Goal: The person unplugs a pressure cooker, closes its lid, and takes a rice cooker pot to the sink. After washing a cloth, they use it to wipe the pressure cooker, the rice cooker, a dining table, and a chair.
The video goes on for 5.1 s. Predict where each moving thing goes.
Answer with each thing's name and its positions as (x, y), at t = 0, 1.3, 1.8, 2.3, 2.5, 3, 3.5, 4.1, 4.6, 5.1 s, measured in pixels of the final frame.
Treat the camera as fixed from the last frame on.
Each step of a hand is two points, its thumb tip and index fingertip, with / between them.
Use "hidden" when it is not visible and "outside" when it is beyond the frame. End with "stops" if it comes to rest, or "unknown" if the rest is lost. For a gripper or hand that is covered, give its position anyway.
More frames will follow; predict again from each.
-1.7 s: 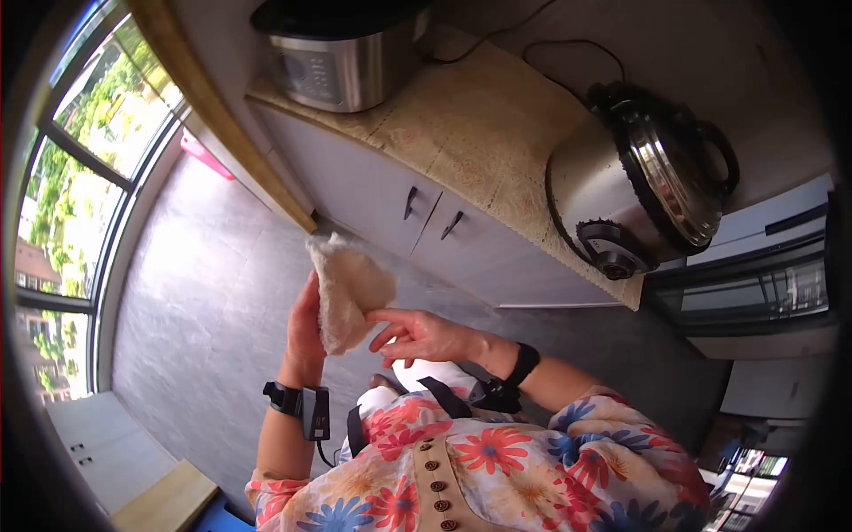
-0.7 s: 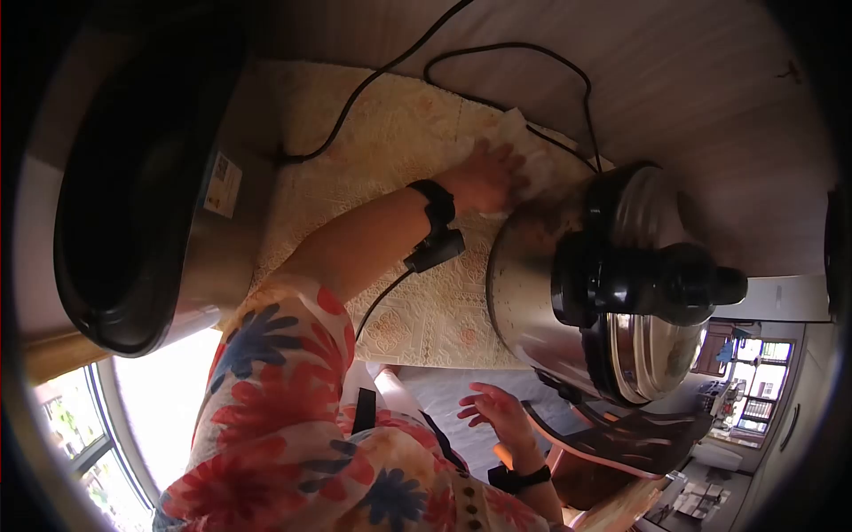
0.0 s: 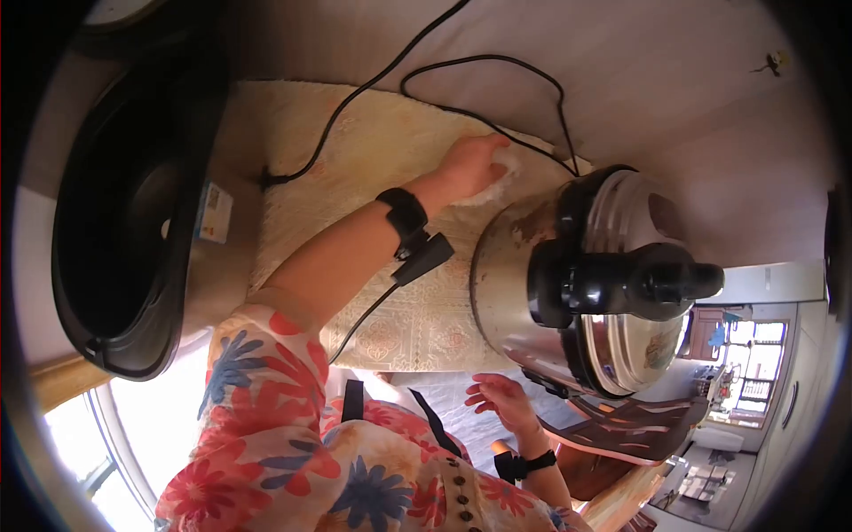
white cleaning cloth: (498, 176) (497, 258) stops
black pressure cooker power cord: (495, 57) (584, 29) (747, 31) outside hidden (751, 62) (746, 67) (732, 63) (716, 67) (719, 68)
left hand: (495, 172)/(505, 154) (704, 80)/(697, 65) unknown
right hand: (484, 387)/(474, 378) (793, 347)/(792, 334) unknown

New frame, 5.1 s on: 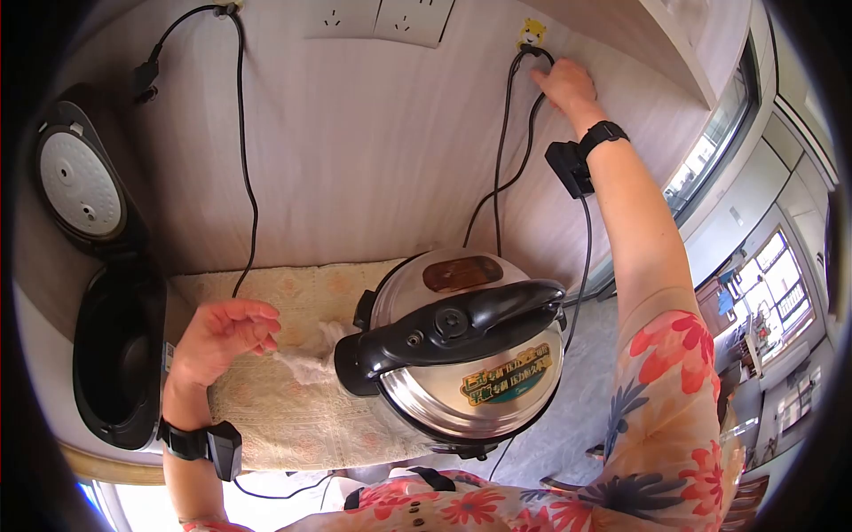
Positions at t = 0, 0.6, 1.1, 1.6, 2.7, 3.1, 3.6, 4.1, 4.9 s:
white cleaning cloth: (311, 359) (321, 349) (327, 317) (359, 298) (327, 349) (340, 318) (357, 301) (356, 275) (362, 312)
black pressure cooker power cord: (524, 90) (521, 133) stops
left hand: (266, 329)/(273, 315) (309, 368)/(313, 350) (309, 322)/(310, 317) (346, 323)/(359, 315) (332, 373)/(332, 352) (332, 325)/(334, 306) (337, 322)/(341, 312) (342, 261)/(345, 260) (357, 311)/(369, 303)
right hand: (535, 71)/(554, 83) (469, 191)/(482, 186) (417, 301)/(423, 300) (411, 290)/(420, 300) (451, 303)/(457, 310) (411, 301)/(421, 308) (400, 296)/(408, 306) (399, 270)/(409, 284) (424, 266)/(431, 279)

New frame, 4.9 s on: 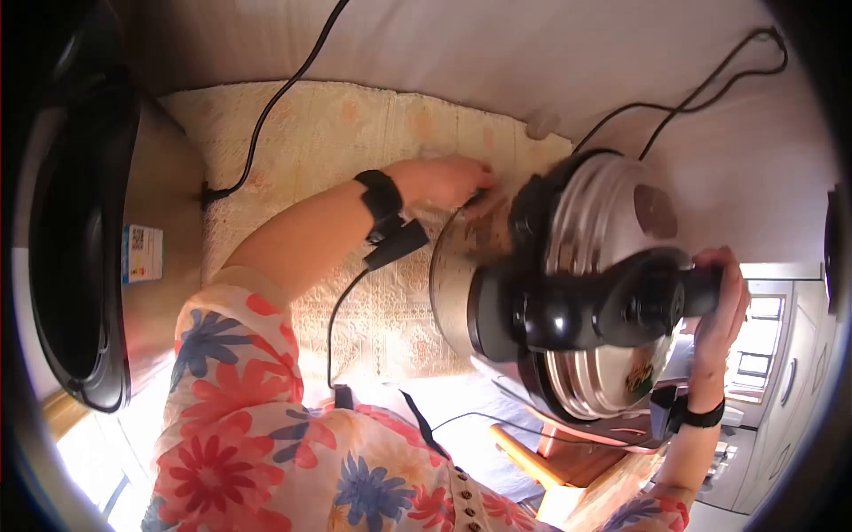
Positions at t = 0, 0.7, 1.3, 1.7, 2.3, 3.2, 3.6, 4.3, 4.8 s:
white cleaning cloth: (459, 199) (428, 386) (424, 284) (334, 293) (419, 323) (388, 503) outside hidden hidden
left hand: (466, 205)/(488, 196) (416, 390)/(440, 359) (406, 320)/(428, 302) (335, 296)/(339, 268) (408, 332)/(429, 312) (389, 510)/(403, 504) outside (146, 481)/(147, 465) (128, 466)/(131, 452)
right hand: (732, 264)/(700, 267) (732, 338)/(708, 319) (726, 327)/(701, 314) (729, 342)/(703, 324) (735, 333)/(709, 317) (722, 435)/(715, 406) outside unknown

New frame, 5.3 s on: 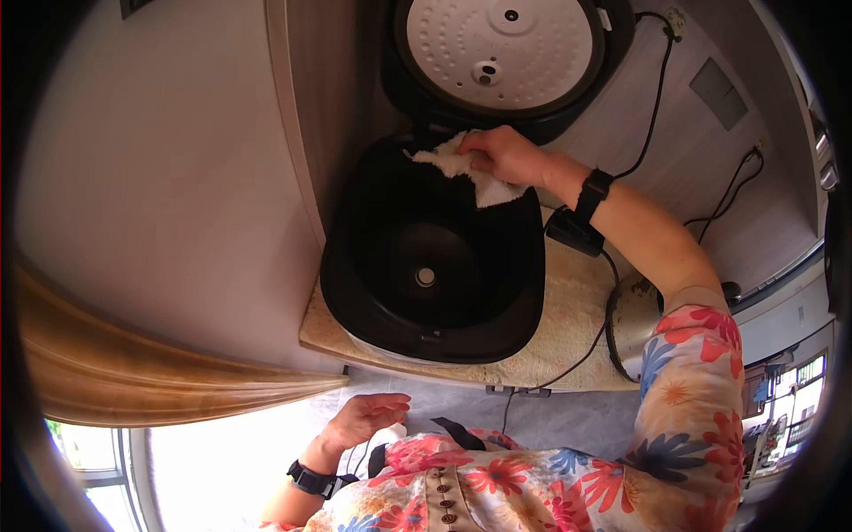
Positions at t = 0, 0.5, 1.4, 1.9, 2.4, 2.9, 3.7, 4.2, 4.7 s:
white cleaning cloth: (466, 166) (474, 167) (442, 153) (507, 191) (508, 213) (445, 303) (414, 319) (442, 343) (557, 312)
left hand: (399, 416)/(408, 402) (404, 402)/(414, 387) (400, 399)/(407, 387) (404, 391)/(412, 380) (397, 391)/(405, 379) (386, 395)/(395, 384) (384, 395)/(392, 384) (430, 378)/(428, 342) (536, 313)/(540, 298)
right hand: (480, 166)/(458, 151) (508, 179)/(479, 155) (469, 155)/(447, 143) (517, 192)/(506, 177) (511, 215)/(506, 204) (460, 299)/(467, 293) (426, 308)/(421, 305) (458, 343)/(438, 334) (583, 312)/(575, 297)

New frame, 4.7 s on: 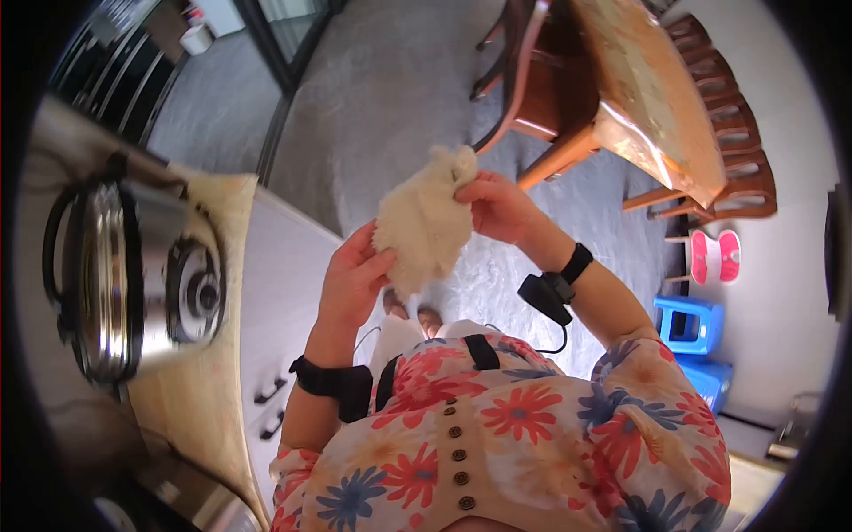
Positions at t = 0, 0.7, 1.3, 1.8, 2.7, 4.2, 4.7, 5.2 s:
white cleaning cloth: (423, 223) (414, 282) (481, 204) (511, 198) (526, 176) (600, 137) (615, 153) (622, 157)
brown wooden dining chair: (532, 86) (532, 86) (532, 86) (532, 86) outside (478, 126) (495, 130) (511, 121)
brown wooden dining chair: (513, 29) (513, 29) (513, 29) (513, 29) (513, 29) outside outside outside
left hand: (392, 253)/(392, 218) (400, 271)/(403, 253) (369, 182)/(380, 158) outside outside outside outside outside
right hand: (460, 195)/(437, 179) (435, 308)/(425, 291) (479, 203)/(471, 186) (507, 190)/(514, 184) (526, 166)/(536, 168) (602, 131)/(633, 146) (619, 146)/(648, 162) (630, 146)/(657, 169)

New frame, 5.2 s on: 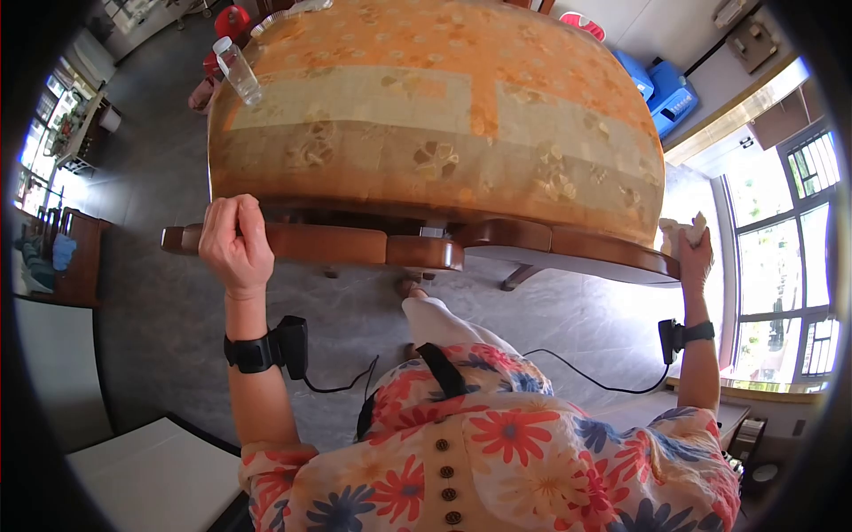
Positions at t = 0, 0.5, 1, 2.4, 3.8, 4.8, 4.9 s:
white cleaning cloth: (679, 235) (686, 246) (691, 256) (614, 224) (437, 202) (342, 156) (301, 74)
brown wooden dining chair: (572, 250) (572, 267) (580, 282) (475, 260) (211, 531) stops
brown wooden dining chair: (319, 246) (320, 247) (325, 260) (235, 242) (105, 447) stops
left hand: (241, 200)/(248, 204) (246, 205)/(255, 213) (267, 219)/(272, 231) (193, 230)/(193, 216) (445, 351)/(413, 318) (319, 497)/(296, 497) (325, 503)/(303, 502)
right hand: (683, 230)/(696, 221) (690, 241)/(703, 228) (695, 250)/(706, 236) (625, 216)/(630, 203) (454, 257)/(423, 217) (368, 157)/(334, 155) (328, 95)/(304, 91)

